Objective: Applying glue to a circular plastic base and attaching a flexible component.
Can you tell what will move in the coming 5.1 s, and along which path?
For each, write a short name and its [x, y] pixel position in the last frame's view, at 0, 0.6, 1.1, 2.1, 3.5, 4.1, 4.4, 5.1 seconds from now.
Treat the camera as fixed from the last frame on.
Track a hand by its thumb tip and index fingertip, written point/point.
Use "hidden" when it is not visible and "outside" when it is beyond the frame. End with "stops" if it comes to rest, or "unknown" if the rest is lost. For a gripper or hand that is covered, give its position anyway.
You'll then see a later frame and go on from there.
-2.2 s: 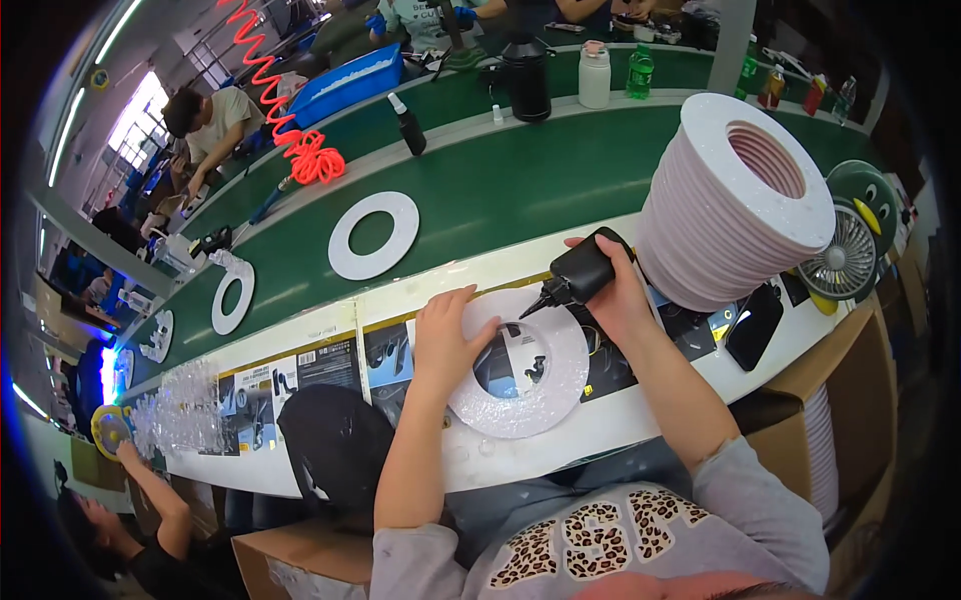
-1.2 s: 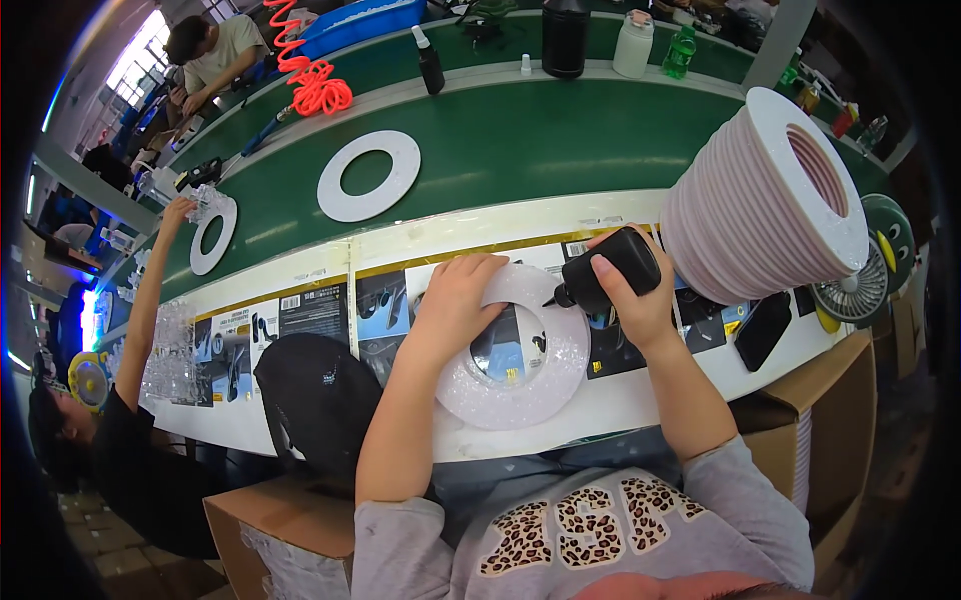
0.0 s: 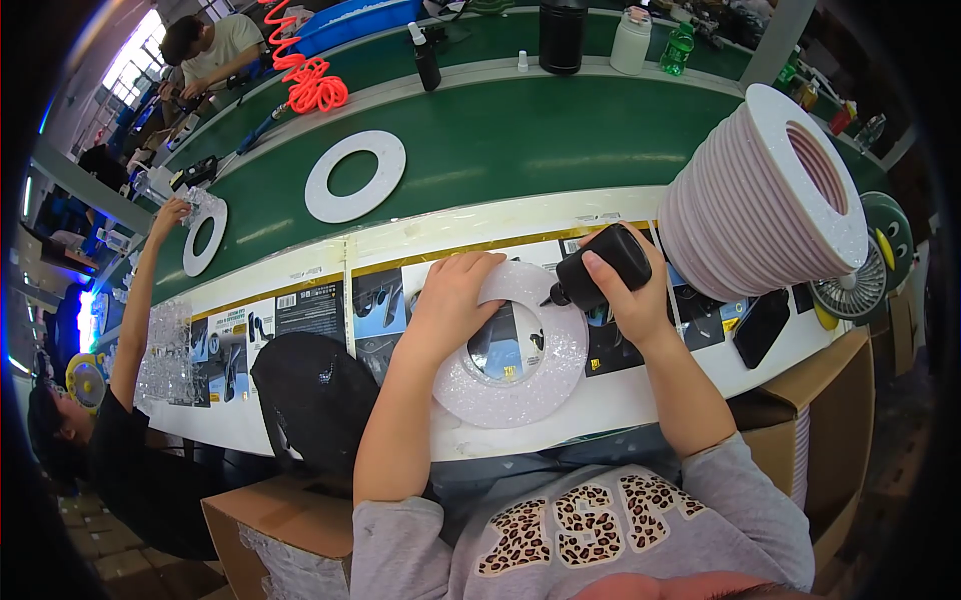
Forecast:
black glue bottle: [601, 268] [624, 251] [617, 252] [608, 259] [623, 247] [617, 249] stops
small stack of glittery white rings: [508, 343] [506, 335] [506, 336] hidden [506, 328] [505, 328] [505, 328] [504, 319]
right hand: [589, 260]/[588, 247] [619, 233]/[614, 226] [610, 234]/[610, 228] [600, 246]/[602, 234] [617, 229]/[619, 220] [611, 229]/[612, 223] [610, 229]/[612, 222] [609, 240]/[604, 231]

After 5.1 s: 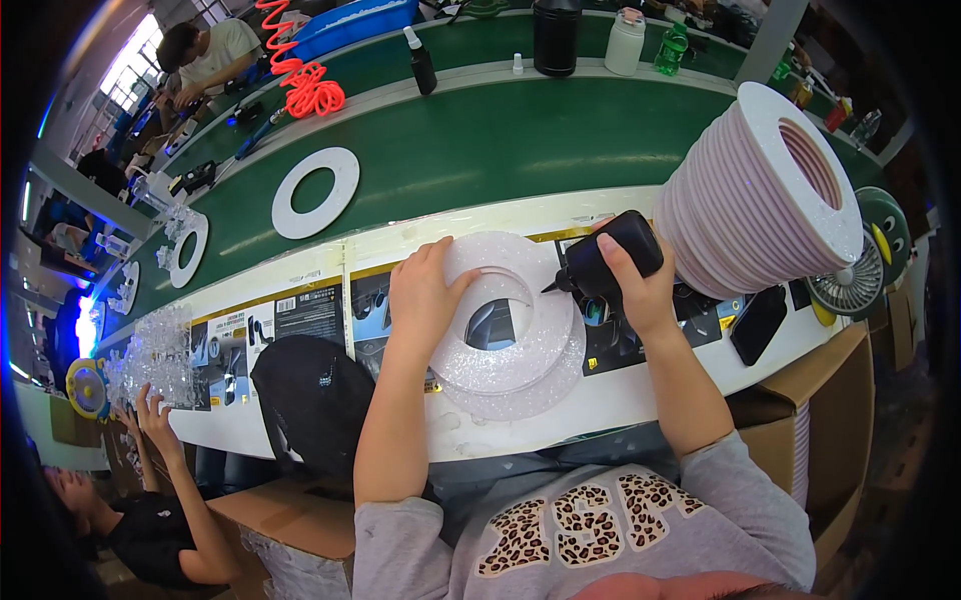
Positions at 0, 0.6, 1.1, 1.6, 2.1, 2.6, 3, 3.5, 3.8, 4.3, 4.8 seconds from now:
right hand: [604, 239]/[599, 231] [595, 242]/[593, 235] [592, 244]/[593, 238] [612, 230]/[612, 223] [610, 228]/[609, 223] [606, 230]/[608, 224] [599, 244]/[600, 233] [590, 249]/[588, 239] [589, 249]/[588, 239] [585, 253]/[584, 241] [614, 222]/[601, 222]

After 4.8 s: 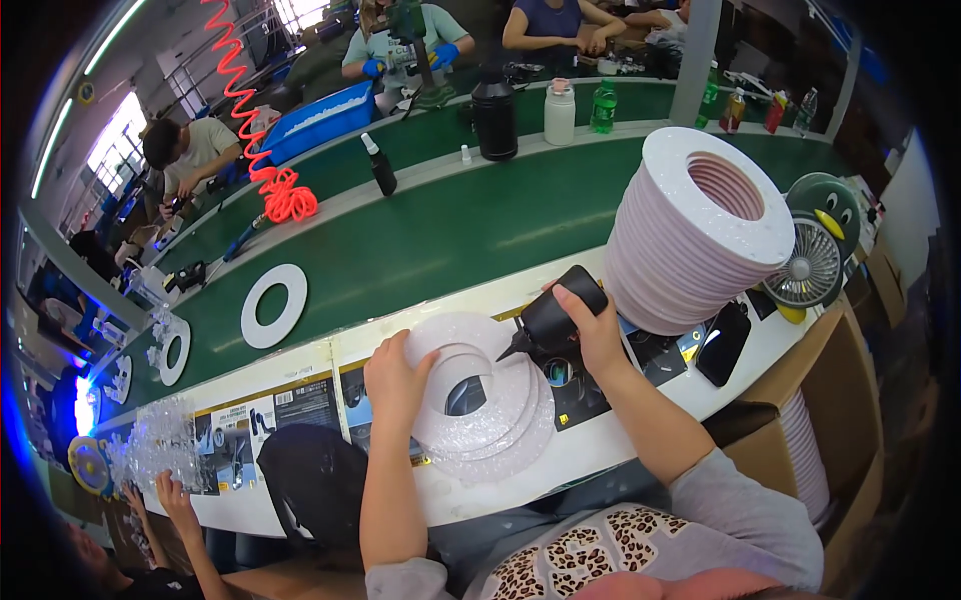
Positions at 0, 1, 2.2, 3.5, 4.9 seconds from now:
black glue bottle: [559, 312] [559, 298] [562, 301] [560, 316] [558, 341]
left hand: [433, 355]/[405, 333] [454, 387]/[423, 338] [438, 368]/[416, 333] [446, 364]/[424, 328] [438, 357]/[419, 328]
right hand: [558, 291]/[548, 293] [570, 272]/[560, 281] [569, 275]/[560, 279] [553, 305]/[546, 301] [543, 336]/[540, 331]

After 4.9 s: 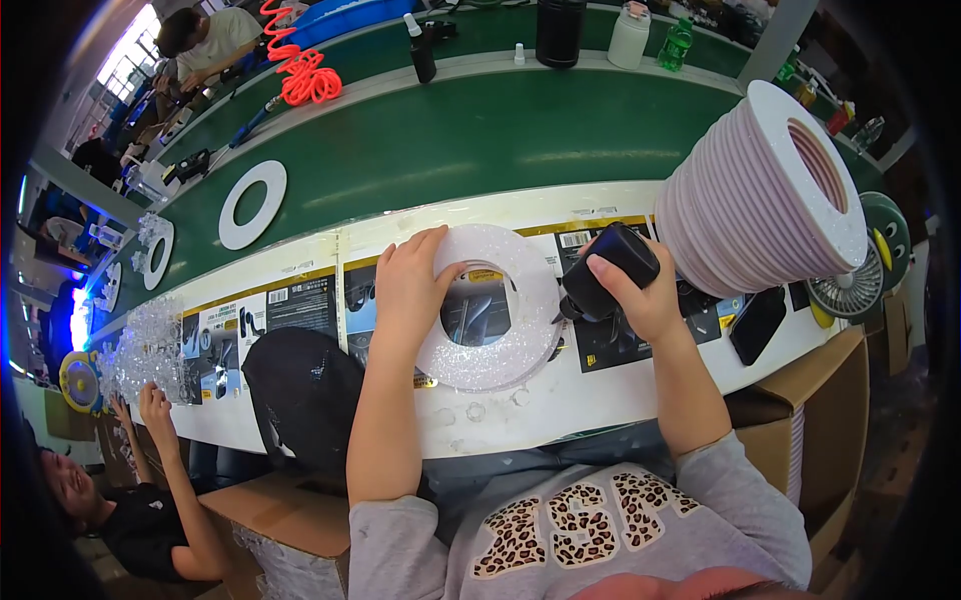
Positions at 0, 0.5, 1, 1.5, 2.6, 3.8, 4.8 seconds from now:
black glue bottle: [608, 273] [608, 269] [609, 265] [586, 282] [595, 277] [573, 293] [587, 289]
right hand: [593, 263]/[588, 257] [592, 259]/[590, 255] [601, 252]/[590, 246] [573, 274]/[565, 263] [581, 266]/[573, 259] [561, 288]/[552, 276] [576, 280]/[566, 270]

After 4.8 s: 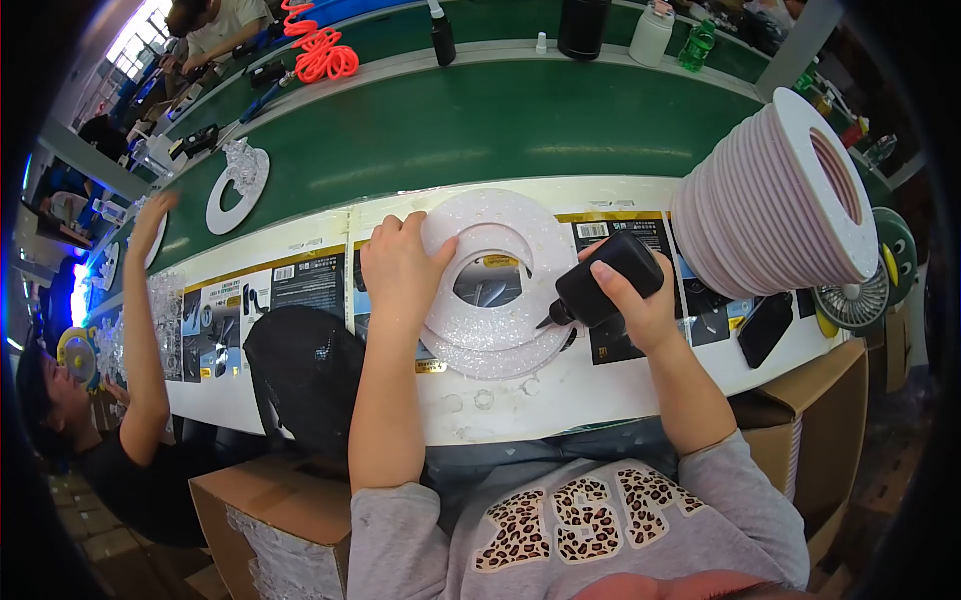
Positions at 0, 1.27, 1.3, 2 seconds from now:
black glue bottle: [605, 280] [634, 255] [635, 255] [627, 257]
right hand: [596, 270]/[584, 260] [629, 241]/[616, 235] [630, 240]/[617, 235] [620, 242]/[611, 238]

